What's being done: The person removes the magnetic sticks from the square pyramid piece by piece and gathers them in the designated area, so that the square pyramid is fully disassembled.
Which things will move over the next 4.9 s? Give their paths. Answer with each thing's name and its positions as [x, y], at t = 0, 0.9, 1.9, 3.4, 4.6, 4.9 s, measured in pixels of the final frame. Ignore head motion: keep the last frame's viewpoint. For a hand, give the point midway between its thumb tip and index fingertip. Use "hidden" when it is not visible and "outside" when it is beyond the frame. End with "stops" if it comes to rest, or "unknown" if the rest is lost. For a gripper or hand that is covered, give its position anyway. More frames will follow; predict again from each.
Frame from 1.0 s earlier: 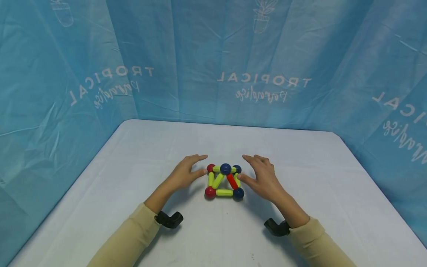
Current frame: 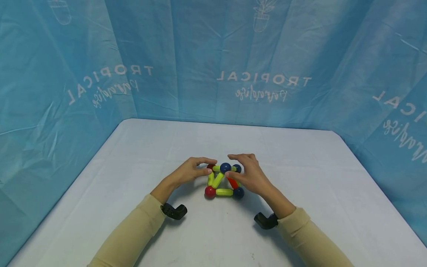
blue magnetic ball: [225, 168] [225, 168] [225, 171] [225, 171] [232, 174] [238, 170]
lime green magnetic stick: [217, 168] [216, 169] [215, 173] [214, 173] [212, 175] [210, 177]
lime green magnetic stick: [218, 180] [218, 180] [220, 186] [220, 186] [226, 188] [234, 185]
left hand: [210, 167] [216, 168] [214, 172] [215, 174] [210, 173] [210, 175]
right hand: [222, 165] [219, 168] [218, 171] [218, 170] [225, 174] [230, 171]

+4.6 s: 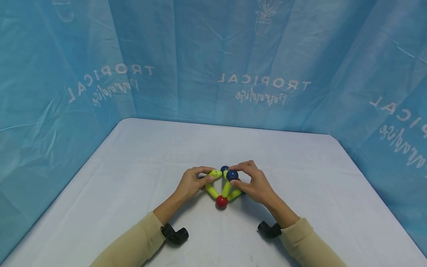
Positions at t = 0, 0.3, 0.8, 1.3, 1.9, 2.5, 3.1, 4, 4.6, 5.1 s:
magnetic stick-and-ball pyramid frame: [223, 186] [226, 185] [232, 187] [233, 188] [232, 189] [231, 189] [229, 190] [229, 198] stops
blue magnetic ball: [232, 175] [238, 172] [244, 168] [252, 173] [257, 173] [254, 170] [251, 170] [249, 170] [249, 170] [252, 166]
lime green magnetic stick: [214, 176] [213, 178] [221, 185] [224, 187] [227, 191] [227, 201] stops
lime green magnetic stick: [226, 189] [234, 186] [243, 184] [248, 187] [251, 185] [248, 184] [246, 184] [246, 185] [247, 186] [248, 181]
red magnetic stick: hidden hidden hidden hidden [249, 174] [246, 172] [244, 171] [241, 172] stops
left hand: [210, 174] [210, 176] [217, 184] [219, 186] [219, 183] [242, 168] [240, 171] [237, 172] stops
right hand: [225, 175] [231, 172] [237, 168] [246, 172] [251, 172] [248, 169] [244, 169] [242, 168] [241, 169] [243, 165]

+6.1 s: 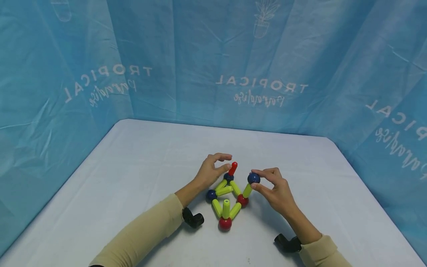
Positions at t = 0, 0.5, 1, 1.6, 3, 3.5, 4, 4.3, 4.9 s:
blue magnetic ball: [254, 179] [252, 179] [250, 182] [257, 164] [246, 152] stops
left hand: [228, 162] [241, 184] [245, 192] [245, 192] [244, 197] [232, 186] [215, 187] [220, 200] [222, 205]
right hand: [246, 178] [245, 179] [243, 182] [251, 163] [241, 150] [245, 148] [254, 174] [238, 205] [225, 216]

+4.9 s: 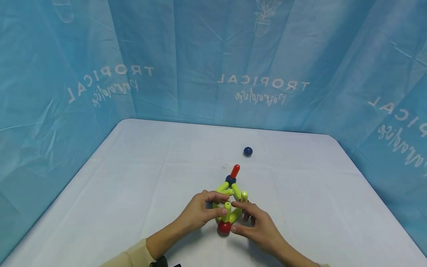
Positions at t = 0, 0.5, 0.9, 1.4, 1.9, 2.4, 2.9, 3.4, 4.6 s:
lime green magnetic stick: [227, 212] [227, 212] [226, 213] [213, 212] [209, 216] [208, 217] [207, 218] [209, 218] [202, 158]
left hand: [224, 203] [224, 204] [223, 205] [207, 209] [201, 214] [204, 216] [202, 215] [203, 215] [196, 157]
right hand: [227, 214] [223, 219] [222, 219] [223, 214] [218, 216] stops

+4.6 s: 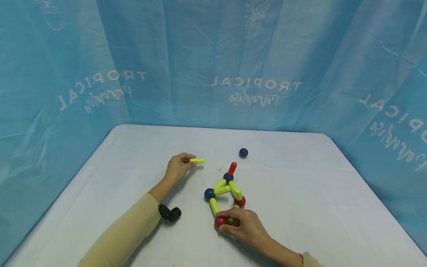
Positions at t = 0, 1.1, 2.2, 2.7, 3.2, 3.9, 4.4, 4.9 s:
magnetic stick-and-ball pyramid frame: [225, 199] [225, 199] [224, 199] [225, 201] [221, 210] [216, 207] stops
lime green magnetic stick: [238, 194] [238, 194] [238, 194] [238, 194] [238, 194] [225, 213] [221, 217] [219, 218]
left hand: [191, 160] [195, 153] [187, 172] [192, 188] [202, 199] [219, 208] [215, 214] [213, 215]
right hand: [213, 221] [212, 220] [234, 200] [234, 205] [227, 220] [217, 221] stops

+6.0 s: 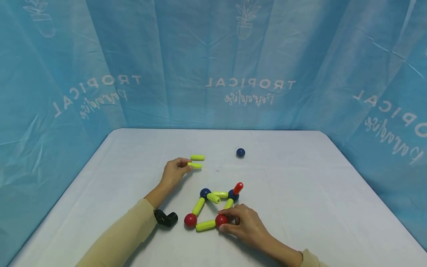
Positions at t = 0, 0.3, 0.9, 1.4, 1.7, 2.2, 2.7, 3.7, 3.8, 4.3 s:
magnetic stick-and-ball pyramid frame: [213, 208] [213, 209] [213, 208] [212, 208] [212, 208] [212, 209] [213, 208] [205, 202] stops
red magnetic stick: [238, 188] [238, 188] [238, 188] [238, 188] [238, 188] [238, 188] [242, 198] [225, 212] [225, 212] [222, 210]
left hand: [187, 164] [188, 163] [188, 158] [180, 155] [177, 161] [192, 183] [194, 190] [221, 210] stops
right hand: [214, 220] [214, 219] [214, 219] [218, 218] [235, 203] [227, 196] [230, 204] [217, 216] stops

